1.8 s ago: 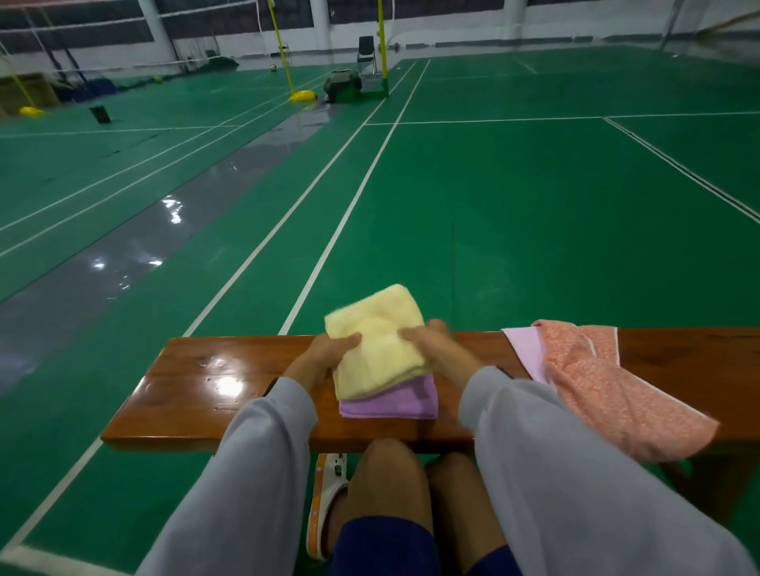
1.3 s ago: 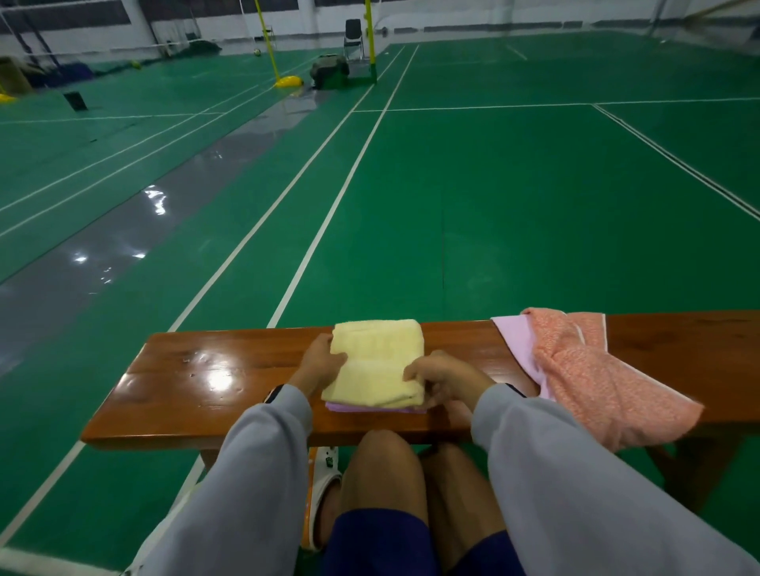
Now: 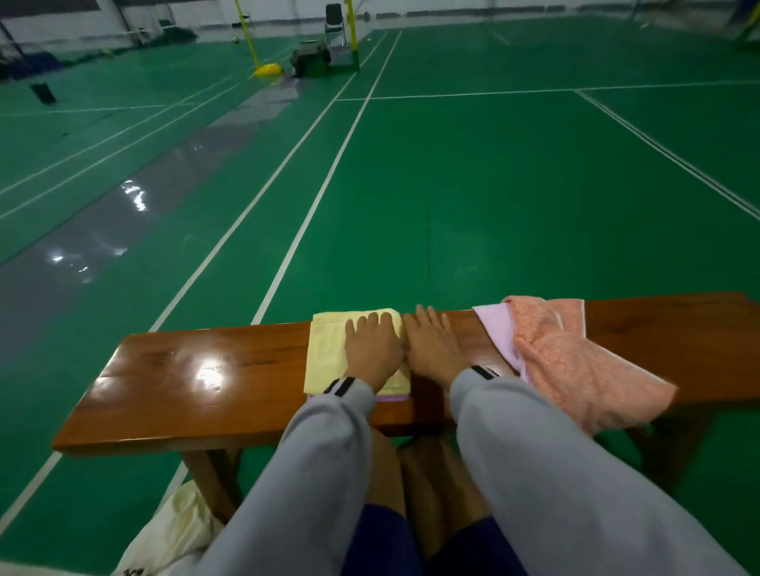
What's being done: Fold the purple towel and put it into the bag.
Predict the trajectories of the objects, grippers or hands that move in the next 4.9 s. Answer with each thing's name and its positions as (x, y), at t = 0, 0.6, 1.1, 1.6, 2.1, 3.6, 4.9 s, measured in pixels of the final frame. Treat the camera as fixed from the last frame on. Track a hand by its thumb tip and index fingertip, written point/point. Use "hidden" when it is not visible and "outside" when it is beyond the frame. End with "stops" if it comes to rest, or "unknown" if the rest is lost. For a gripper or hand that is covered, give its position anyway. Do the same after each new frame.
yellow towel: (344, 353) (366, 357) stops
orange towel: (582, 366) (579, 371) (607, 259) (581, 314) (584, 357) (498, 241) (519, 236)
left hand: (393, 340)/(385, 328) (551, 346)/(542, 360) (572, 218)/(582, 250) (547, 209)/(579, 244) (533, 222)/(545, 233) (398, 179)/(397, 164) (381, 153)/(378, 174)
right hand: (405, 340)/(409, 314) (560, 358)/(559, 360) (661, 183)/(594, 222) (581, 208)/(559, 225) (541, 204)/(549, 216) (610, 155)/(610, 156) (678, 141)/(657, 146)

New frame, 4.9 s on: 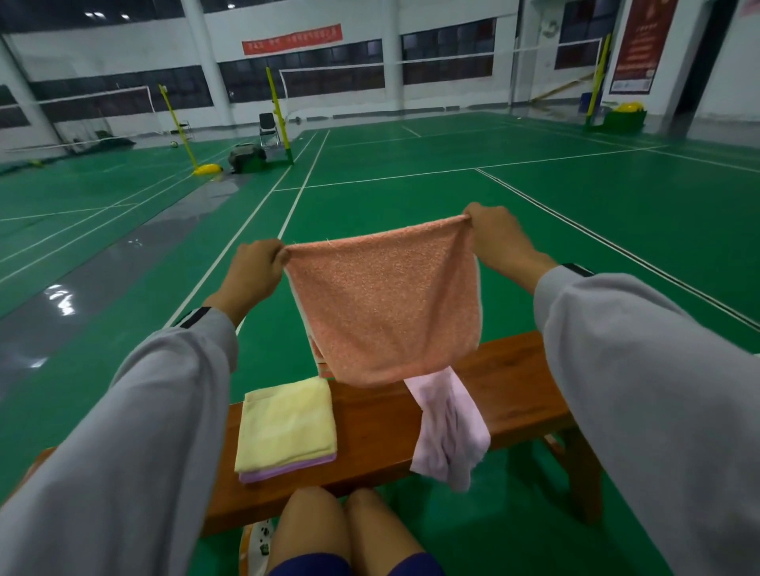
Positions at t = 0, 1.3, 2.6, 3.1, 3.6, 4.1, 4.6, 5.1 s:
orange towel: (386, 303) (392, 320) (415, 423) (408, 406) (408, 412) (410, 404) (389, 417) (376, 410)
left hand: (283, 252)/(283, 267) (287, 257)/(295, 274) (329, 390)/(327, 412) (324, 367)/(321, 388) (348, 376)/(339, 368) (435, 406)/(428, 379) (375, 414)/(366, 381) (331, 403)/(331, 382)
right hand: (482, 227)/(472, 231) (469, 230)/(472, 246) (495, 384)/(493, 391) (469, 345)/(471, 359) (454, 367)/(472, 376) (448, 370)/(462, 369) (374, 374)/(380, 366) (348, 400)/(353, 406)

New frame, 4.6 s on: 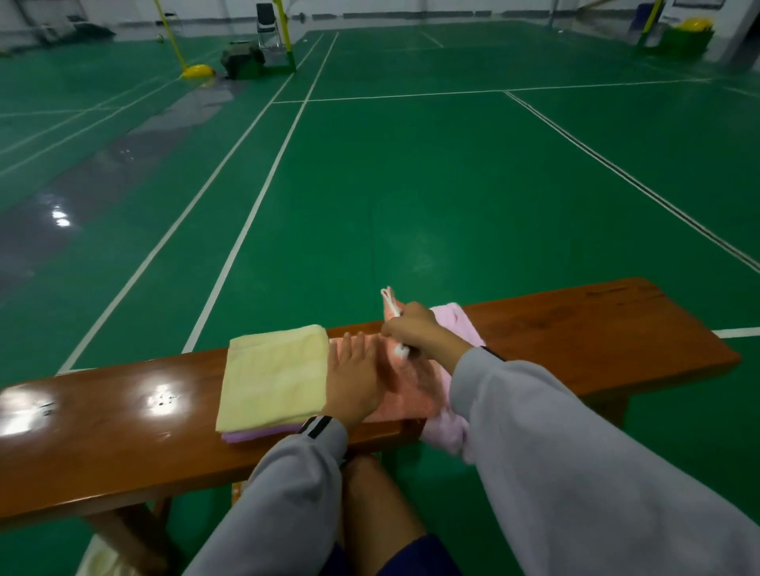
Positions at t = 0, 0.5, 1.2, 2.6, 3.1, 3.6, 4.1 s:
orange towel: (398, 380) (371, 377) (374, 377) (260, 377) (230, 384) (234, 379) (233, 364)
left hand: (381, 374)/(372, 335) (330, 359)/(331, 334) (381, 364)/(360, 337) (276, 326)/(278, 339) (245, 358)/(235, 361) (268, 355)/(277, 335) (273, 356)/(268, 330)
right hand: (384, 331)/(391, 321) (351, 358)/(356, 364) (391, 351)/(409, 327) (309, 329)/(333, 323) (306, 362)/(322, 354) (280, 357)/(293, 329) (284, 358)/(293, 327)

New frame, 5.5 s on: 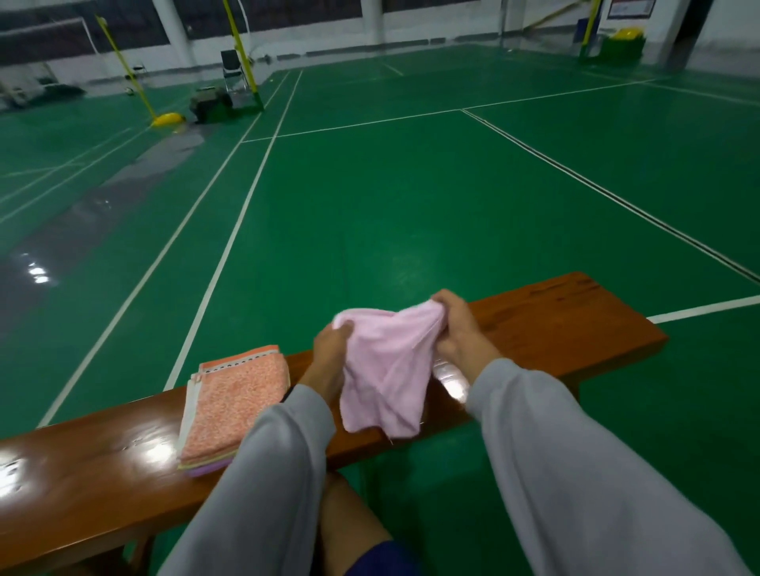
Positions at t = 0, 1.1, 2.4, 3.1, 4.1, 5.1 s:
light pink towel: (387, 366) (373, 340) (344, 270) (369, 312) (346, 337) (345, 350)
left hand: (356, 328)/(357, 328) (313, 268)/(323, 268) (262, 212)/(268, 211) (267, 238)/(278, 235) (237, 221)/(246, 218) (236, 251)/(244, 250)
right hand: (427, 304)/(425, 313) (463, 243)/(452, 256) (452, 190)/(452, 204) (474, 210)/(467, 200) (490, 224)/(495, 234) (499, 230)/(492, 243)

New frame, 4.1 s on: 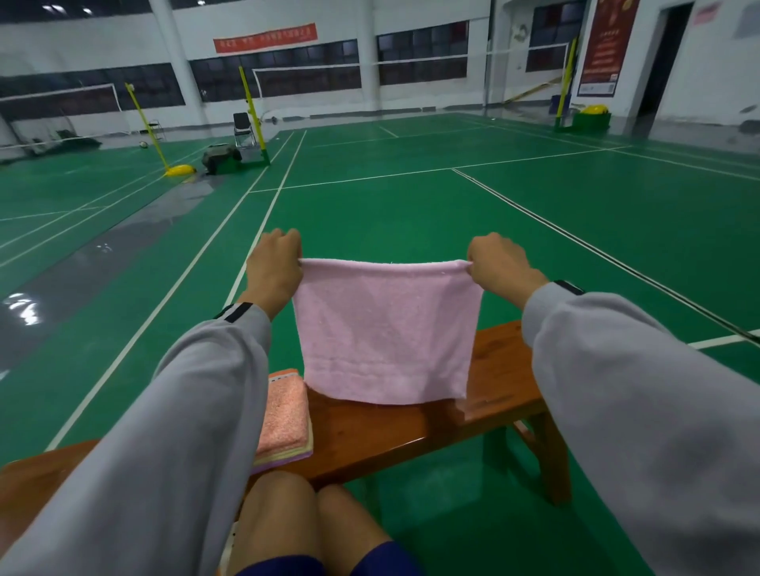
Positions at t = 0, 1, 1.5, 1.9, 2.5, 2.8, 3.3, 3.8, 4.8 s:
light pink towel: (387, 330) (386, 337) (381, 337) (379, 329) (394, 322) (405, 409) (406, 396) (409, 398) (370, 406)
left hand: (284, 258)/(292, 257) (280, 282)/(286, 282) (274, 286)/(279, 288) (277, 290)/(281, 283) (303, 303)/(308, 313) (330, 396)/(332, 410) (317, 357)/(317, 369) (346, 389)/(330, 392) (353, 375)/(354, 392)
right hand: (480, 265)/(483, 272) (486, 269)/(481, 278) (473, 270)/(467, 275) (478, 259)/(466, 262) (482, 281)/(484, 288) (476, 366)/(473, 368) (475, 346)/(472, 357) (461, 367)/(476, 371) (360, 379)/(361, 383)

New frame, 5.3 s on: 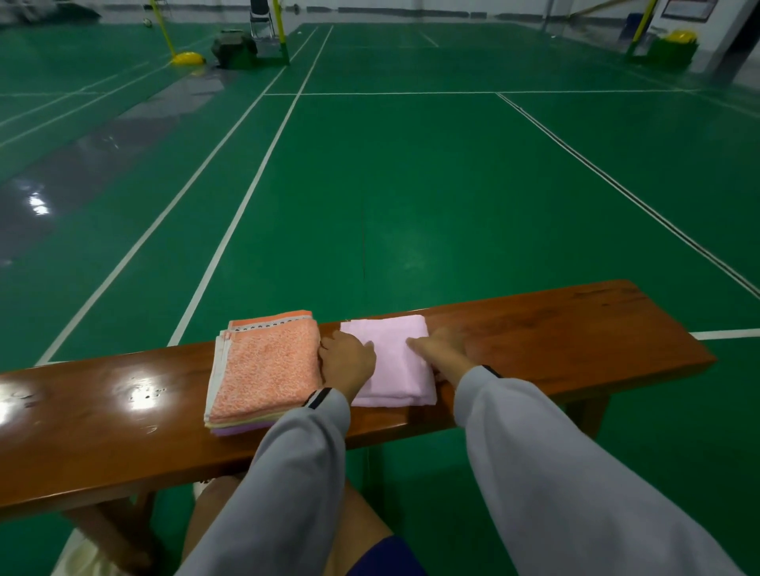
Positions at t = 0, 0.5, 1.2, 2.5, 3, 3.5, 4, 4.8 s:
yellow towel: (237, 424) (237, 424) (237, 424) (237, 424) (246, 443) (110, 500) outside outside
orange towel: (265, 367) (265, 367) (265, 367) (265, 367) (272, 412) (180, 408) (3, 529) outside
light pink towel: (389, 361) (370, 325) (267, 363) (263, 358) (256, 366) (150, 363) outside outside
purple towel: (240, 430) (240, 430) (240, 430) (240, 430) (250, 457) (122, 522) outside outside
left hand: (364, 342)/(337, 341) (363, 310)/(358, 317) (230, 366)/(220, 378) (261, 351)/(233, 324) (235, 358)/(243, 377) (101, 397)/(123, 432) outside outside
right hand: (408, 342)/(421, 344) (391, 315)/(392, 311) (298, 360)/(308, 357) (270, 349)/(301, 316) (266, 342)/(279, 362) (169, 349)/(203, 358) outside outside

